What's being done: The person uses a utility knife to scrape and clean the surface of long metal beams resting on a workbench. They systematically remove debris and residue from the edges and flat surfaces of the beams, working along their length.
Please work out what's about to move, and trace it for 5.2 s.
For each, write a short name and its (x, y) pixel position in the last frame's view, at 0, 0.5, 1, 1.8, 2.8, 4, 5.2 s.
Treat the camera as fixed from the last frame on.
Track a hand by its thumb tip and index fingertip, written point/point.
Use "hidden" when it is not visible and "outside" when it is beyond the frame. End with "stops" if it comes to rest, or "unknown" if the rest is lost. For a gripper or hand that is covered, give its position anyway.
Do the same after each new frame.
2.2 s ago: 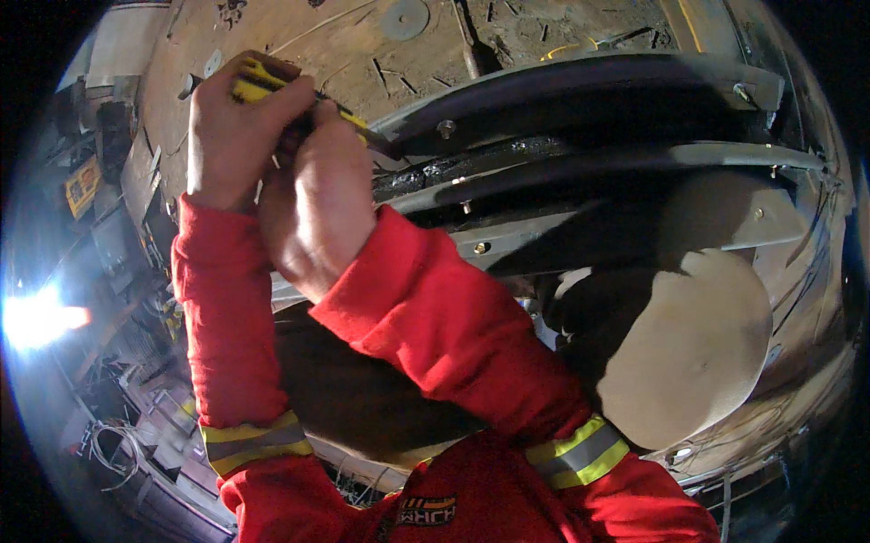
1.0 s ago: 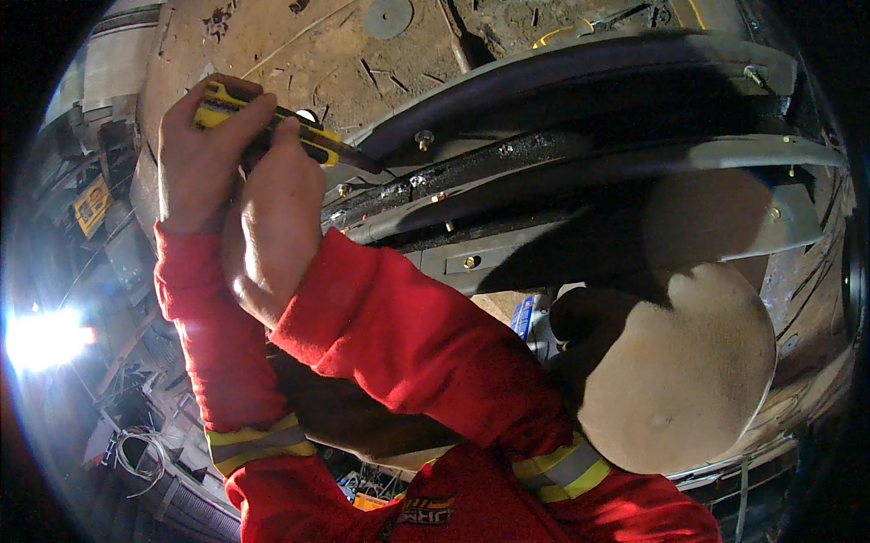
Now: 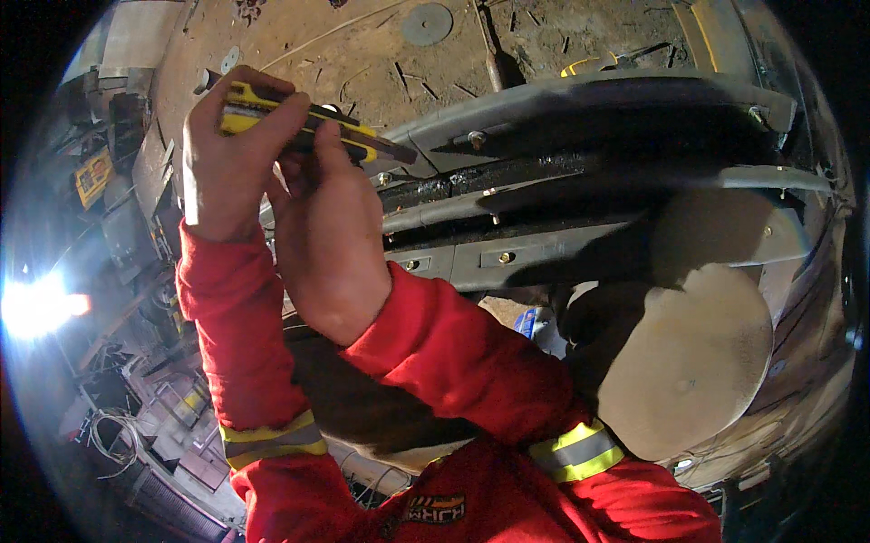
yellow and black utility knife: (313, 125) (322, 105) (276, 96) (309, 204) (445, 162) (449, 153) (355, 336)
left hand: (301, 101)/(286, 94) (308, 79)/(298, 74) (251, 69)/(245, 68) (317, 273)/(282, 213) (183, 348)/(148, 314) (184, 350)/(150, 312) (353, 366)/(335, 327)
right hand: (337, 125)/(294, 116) (343, 106)/(303, 94) (289, 95)/(255, 93) (309, 209)/(321, 198) (439, 163)/(461, 157) (438, 155)/(460, 143) (389, 350)/(382, 334)

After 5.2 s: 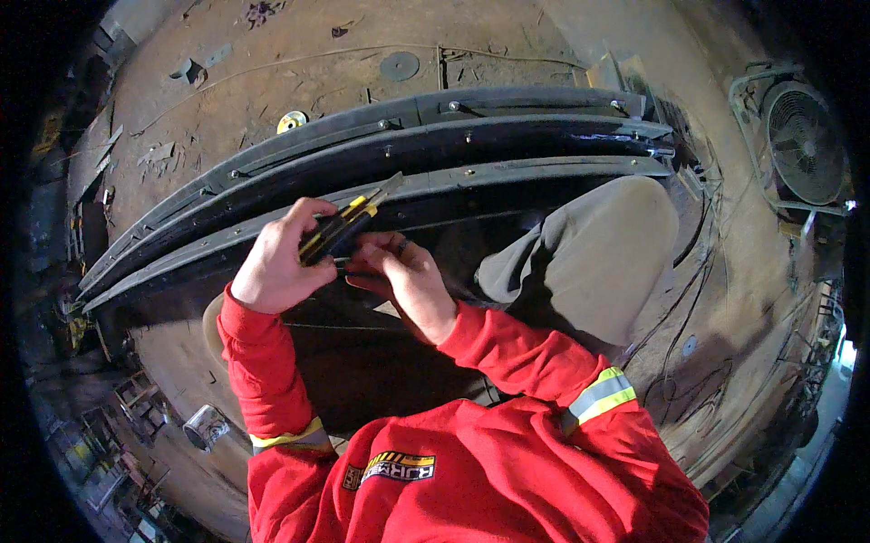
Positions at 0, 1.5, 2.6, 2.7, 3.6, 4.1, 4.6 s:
yellow and black utility knife: (345, 223) (401, 189) (404, 182) stops
left hand: (331, 263)/(330, 210) (417, 203)/(411, 167) (426, 190)/(415, 162) stops
right hand: (371, 246)/(361, 240) (421, 185)/(399, 182) (423, 176)/(400, 173) stops

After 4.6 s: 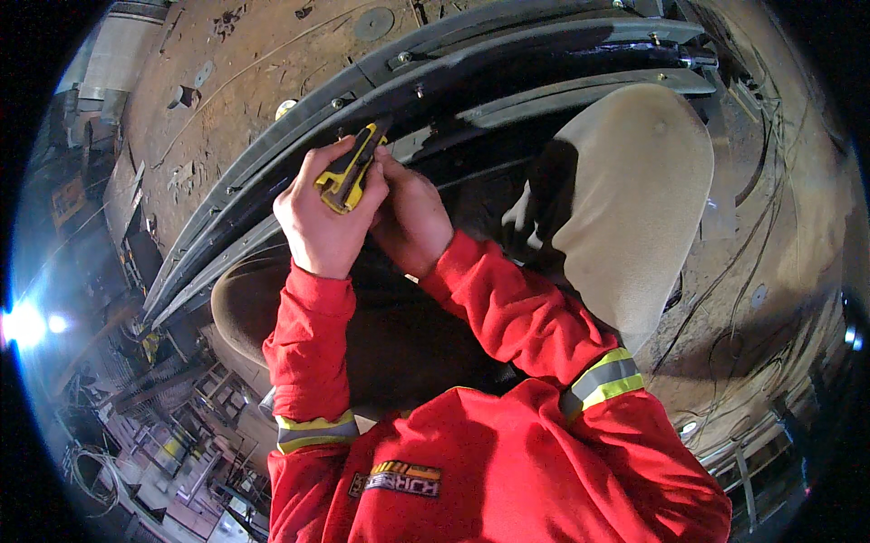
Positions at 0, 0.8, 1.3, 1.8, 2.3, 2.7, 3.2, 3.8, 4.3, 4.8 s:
yellow and black utility knife: (353, 166) (348, 164) (329, 160) (322, 157) (310, 154) (331, 158) (397, 168) (328, 174) (253, 227) (262, 230)
left hand: (376, 166)/(350, 144) (369, 165)/(341, 140) (350, 158)/(319, 140) (344, 151)/(311, 136) (322, 218)/(276, 166) (330, 212)/(343, 214) (369, 229)/(366, 184) (357, 212)/(352, 186) (256, 204)/(258, 218) (278, 210)/(276, 220)
right hand: (384, 148)/(359, 153) (381, 145)/(354, 147) (364, 141)/(337, 142) (353, 129)/(328, 134) (327, 137)/(330, 159) (345, 178)/(336, 171) (411, 189)/(404, 186) (341, 217)/(368, 191) (690, 42)/(684, 31) (635, 28)/(644, 19)

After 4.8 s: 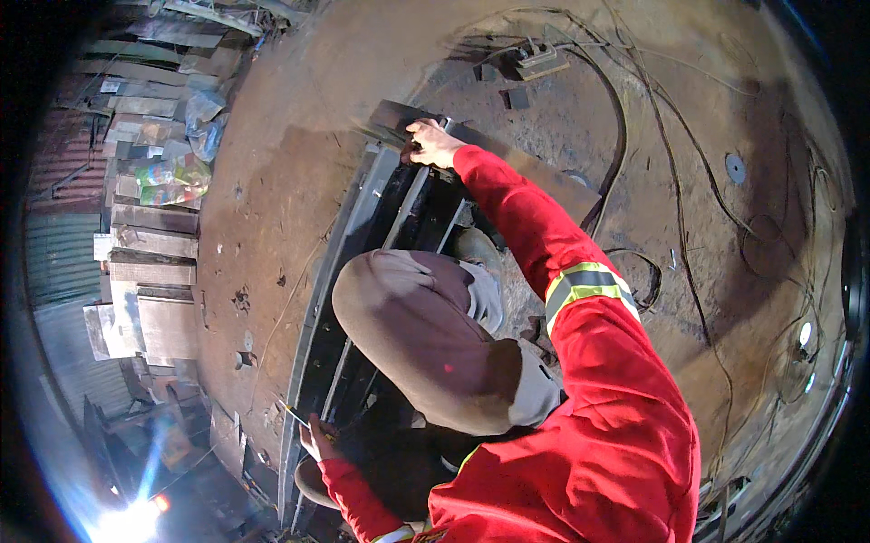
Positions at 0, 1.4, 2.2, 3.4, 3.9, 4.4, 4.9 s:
yellow and black utility knife: (307, 426) (283, 316) (305, 279) (284, 325) (282, 328) (288, 306) (301, 273)
left hand: (310, 414)/(314, 419) (293, 314)/(280, 323) (313, 287)/(305, 289) (292, 323)/(294, 329) (288, 327)/(290, 340) (298, 300)/(301, 312) (319, 275)/(314, 296)
right hand: (406, 162)/(410, 143) (366, 249)/(344, 233) (357, 230)/(346, 214) (386, 161)/(390, 160) (392, 144)/(382, 141) (378, 163)/(372, 164) (375, 159)/(379, 156)

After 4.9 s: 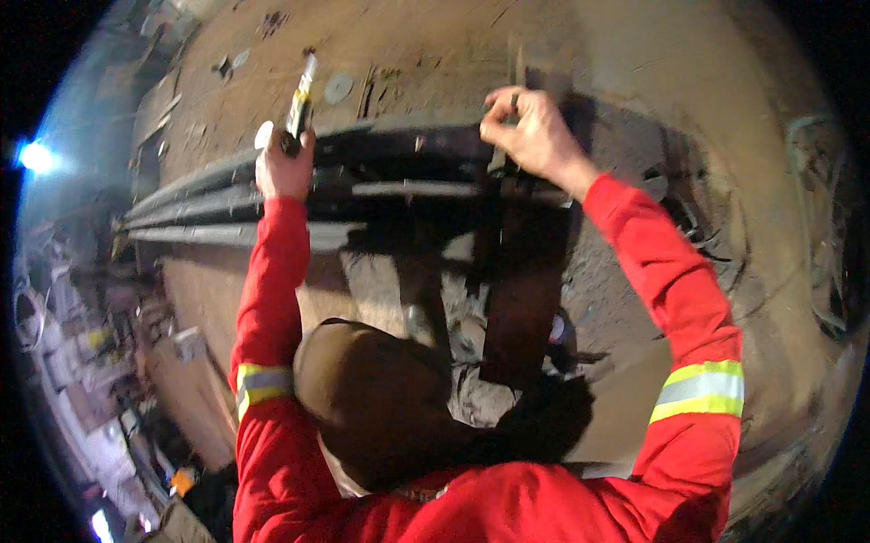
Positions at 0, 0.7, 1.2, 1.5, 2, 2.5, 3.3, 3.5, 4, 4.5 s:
yellow and black utility knife: (298, 111) (320, 124) (292, 124) (301, 108) (369, 184) (358, 185) (373, 167) (378, 165) (404, 162) (436, 152)
left hand: (308, 134)/(287, 142) (323, 146)/(304, 143) (295, 141)/(285, 145) (312, 137)/(308, 138) (361, 208)/(350, 180) (347, 212)/(336, 185) (357, 201)/(350, 172) (360, 199)/(352, 172) (377, 193)/(389, 144) (418, 183)/(418, 141)
right hand: (482, 129)/(491, 127) (506, 136)/(503, 128) (482, 128)/(483, 123) (513, 137)/(513, 128) (488, 157)/(499, 148) (494, 155)/(502, 147) (492, 194)/(490, 181) (496, 193)/(495, 183) (491, 137)/(498, 120) (483, 138)/(499, 129)

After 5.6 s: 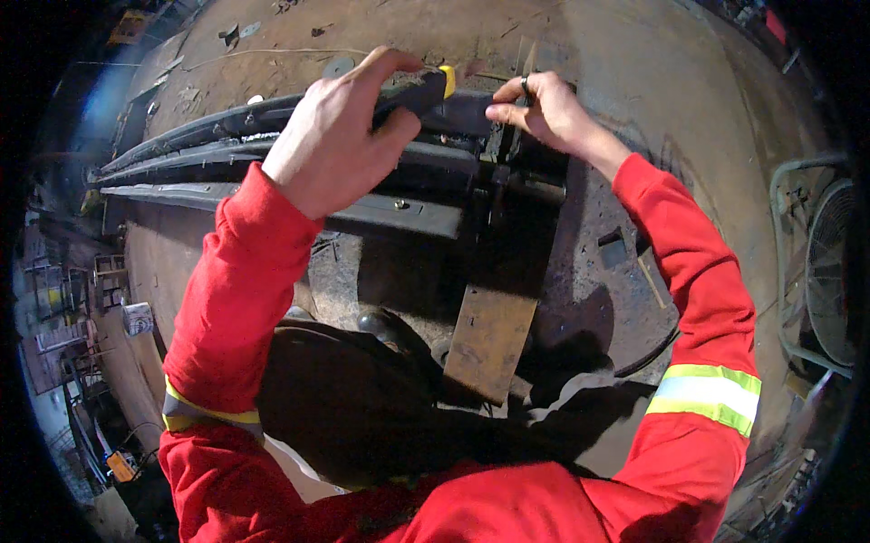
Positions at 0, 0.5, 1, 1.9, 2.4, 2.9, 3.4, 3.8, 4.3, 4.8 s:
yellow and black utility knife: (421, 92) (424, 99) (429, 96) (427, 95) (422, 94) (401, 89) (380, 78) (374, 69) (368, 68) (366, 75)
left hand: (406, 112)/(409, 71) (404, 122)/(423, 78) (401, 119)/(424, 74) (398, 114)/(414, 81) (383, 108)/(409, 74) (366, 105)/(386, 72) (359, 114)/(363, 76) (358, 111)/(363, 79) (364, 101)/(354, 78) (368, 104)/(356, 81)
right hand: (484, 113)/(493, 102) (489, 99)/(493, 96) (494, 120)/(497, 105) (476, 145)/(478, 92) (476, 149)/(475, 96) (485, 127)/(485, 97) (492, 138)/(480, 87) (487, 131)/(479, 88) (592, 69)/(590, 60) (533, 206)/(526, 175)

